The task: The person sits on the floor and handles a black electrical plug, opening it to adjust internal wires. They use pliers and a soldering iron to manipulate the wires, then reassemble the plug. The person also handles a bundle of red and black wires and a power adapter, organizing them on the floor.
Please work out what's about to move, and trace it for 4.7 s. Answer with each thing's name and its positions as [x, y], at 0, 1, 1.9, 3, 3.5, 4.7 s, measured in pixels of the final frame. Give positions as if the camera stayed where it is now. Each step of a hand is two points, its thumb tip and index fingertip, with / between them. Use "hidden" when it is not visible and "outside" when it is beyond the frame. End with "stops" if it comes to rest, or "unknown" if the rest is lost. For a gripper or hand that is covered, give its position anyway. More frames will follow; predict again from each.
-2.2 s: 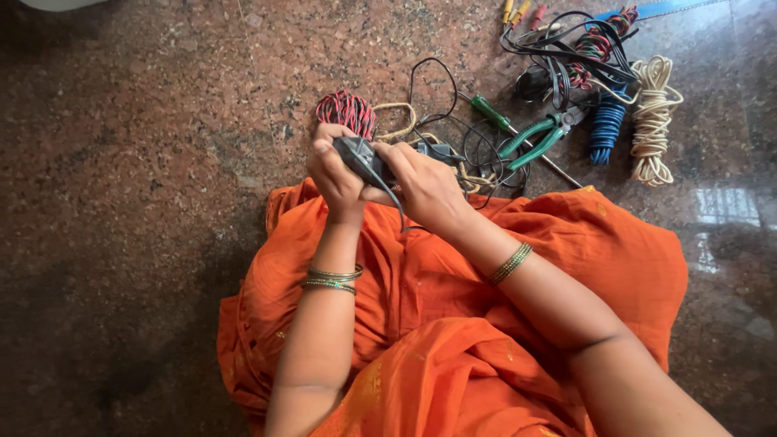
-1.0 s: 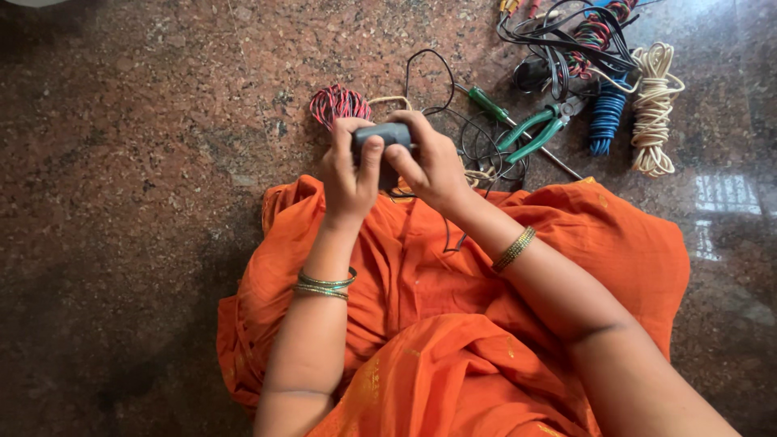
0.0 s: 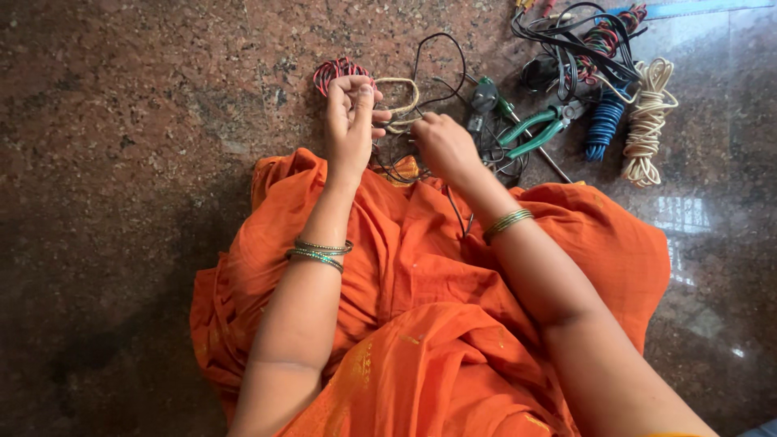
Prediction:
dark grey two-pin charger with cord: [445, 123] [427, 106] [420, 133] [398, 117] [397, 125] [375, 98]
left hand: [364, 88]/[366, 84] [401, 110]/[415, 84] [441, 162]/[421, 106] [408, 111]/[388, 96] [411, 118]/[388, 103] [409, 105]/[380, 82]
right hand: [421, 136]/[420, 127] [428, 115]/[433, 82] [437, 146]/[430, 134] [397, 147]/[415, 140] [398, 151]/[414, 144] [440, 101]/[445, 95]

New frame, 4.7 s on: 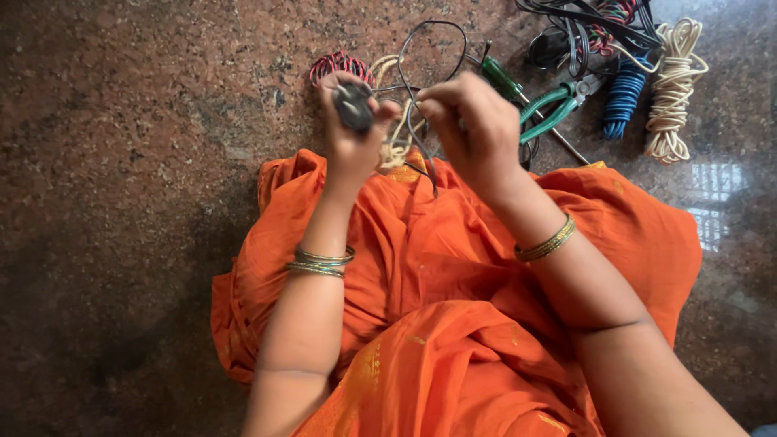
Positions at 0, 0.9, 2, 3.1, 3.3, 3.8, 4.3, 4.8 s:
dark grey two-pin charger with cord: [353, 106] [319, 97] [199, 107] [187, 77] [151, 90] [321, 115] [399, 185] [329, 176]
loose tan jute rope: [396, 127] [385, 129] [444, 101] [424, 121] [500, 108] [483, 123] [466, 86] [401, 123]
left hand: [393, 108]/[364, 86] [283, 107]/[309, 75] [161, 137]/[198, 99] [142, 101]/[163, 57] [110, 119]/[120, 80] [310, 98]/[318, 86] [405, 192]/[413, 183] [309, 169]/[309, 149]
right hand: [420, 103]/[424, 98] [421, 154]/[423, 150] [698, 37]/[689, 27] [480, 138]/[479, 128] [629, 103]/[634, 90] [521, 88]/[515, 87] [420, 140]/[394, 120] [419, 111]/[421, 70]

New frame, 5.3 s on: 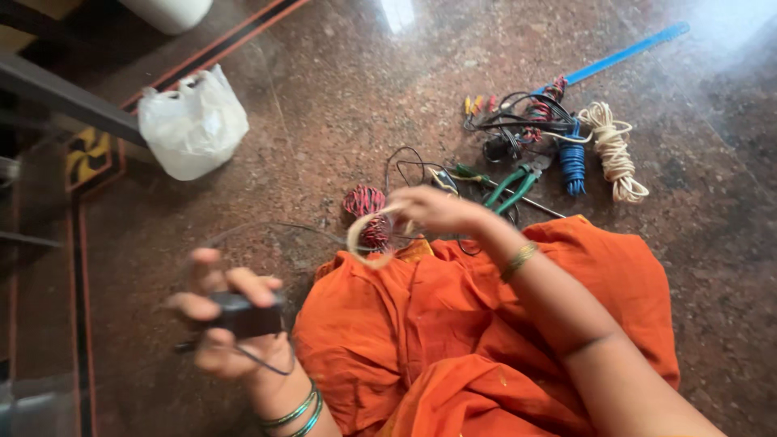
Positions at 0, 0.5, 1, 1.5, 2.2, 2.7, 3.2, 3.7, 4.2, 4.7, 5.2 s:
dark grey two-pin charger with cord: [244, 316] [207, 315] [346, 285] [383, 264] [353, 259] [375, 278] [388, 291] [215, 294] [357, 276] [375, 282] [348, 300]
loose tan jute rope: [376, 233] [466, 188] [472, 207] stops
left hand: [223, 330]/[215, 312] [168, 309]/[163, 277] [322, 260]/[332, 251] [342, 262]/[361, 246] [349, 265]/[329, 249] [362, 296]/[352, 261] [391, 302]/[368, 277] [213, 301]/[203, 302] [339, 280]/[321, 265] [382, 293]/[361, 272] [330, 303]/[315, 294]
right hand: [398, 212]/[393, 217] [515, 142]/[520, 93] [396, 239]/[388, 249] [410, 182]/[419, 182] [407, 325]/[410, 318] [390, 264]/[383, 254] [384, 268]/[378, 257] [368, 308]/[367, 303] [373, 279]/[367, 271] [403, 297]/[409, 279] [386, 249]/[382, 260]

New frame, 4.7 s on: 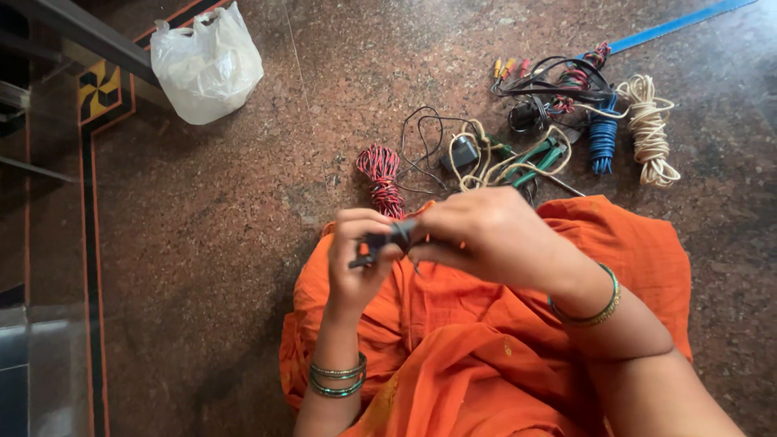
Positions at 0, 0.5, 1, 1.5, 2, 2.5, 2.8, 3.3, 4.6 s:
dark grey two-pin charger with cord: [393, 239] [364, 255] [43, 332] [119, 281] [154, 266] [179, 257] [208, 247] [348, 229] [329, 220]
left hand: [400, 252]/[380, 229] [346, 254]/[331, 244] [17, 356]/[14, 320] [94, 311]/[92, 286] [125, 289]/[129, 265] [146, 279]/[158, 263] [182, 260]/[190, 250] [333, 226]/[321, 224] [312, 226]/[293, 211]
right hand: [421, 256]/[430, 239] [409, 207]/[403, 219] [462, 178]/[459, 183] [500, 107]/[437, 139] [463, 174]/[420, 174] [430, 231]/[411, 191] [425, 230]/[405, 194] [385, 245]/[363, 197] [381, 228]/[381, 224]

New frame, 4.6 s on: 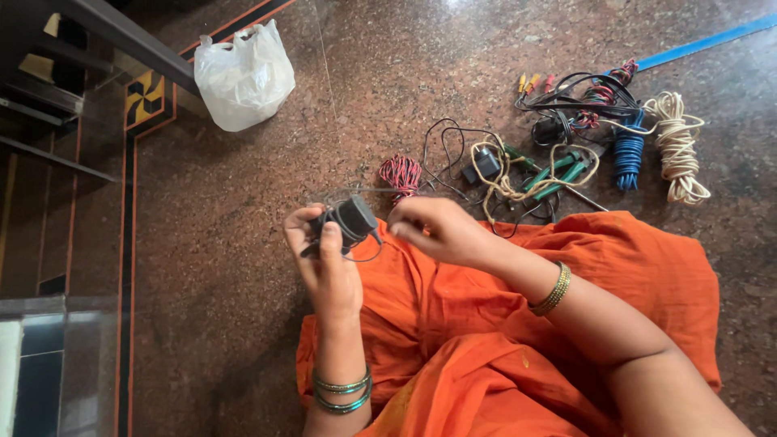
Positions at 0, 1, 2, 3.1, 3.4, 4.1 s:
dark grey two-pin charger with cord: [346, 223] [372, 227] [392, 251] [413, 276] stops
left hand: [329, 228]/[312, 214] [356, 232]/[374, 226] [359, 248]/[390, 228] [367, 268]/[358, 266] [369, 271]/[363, 265] [362, 271]/[353, 272]
right hand: [396, 233]/[396, 229] [392, 253]/[391, 226] [399, 260]/[385, 221] [409, 265]/[383, 258] [408, 267]/[387, 256] [401, 268]/[382, 257]

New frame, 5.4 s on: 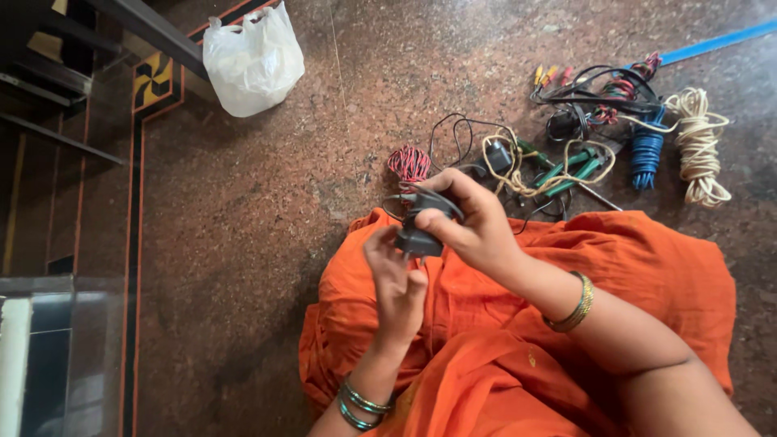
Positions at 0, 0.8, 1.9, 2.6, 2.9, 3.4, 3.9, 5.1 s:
dark grey two-pin charger with cord: [425, 227] [398, 233] [407, 242] [384, 234] [355, 229] [350, 235] [353, 233] [392, 239]
left hand: [413, 273]/[390, 230] [426, 267]/[372, 232] [428, 259]/[384, 234] [390, 246]/[359, 223] [320, 228]/[333, 215] [312, 226]/[338, 203] [329, 222]/[338, 212] [400, 249]/[371, 226]
right hand: [418, 219]/[419, 197] [415, 223]/[391, 206] [413, 235]/[393, 214] [408, 240]/[391, 210] [443, 222]/[446, 197] [402, 238]/[392, 233] [494, 164]/[483, 163] [432, 287]/[445, 274]

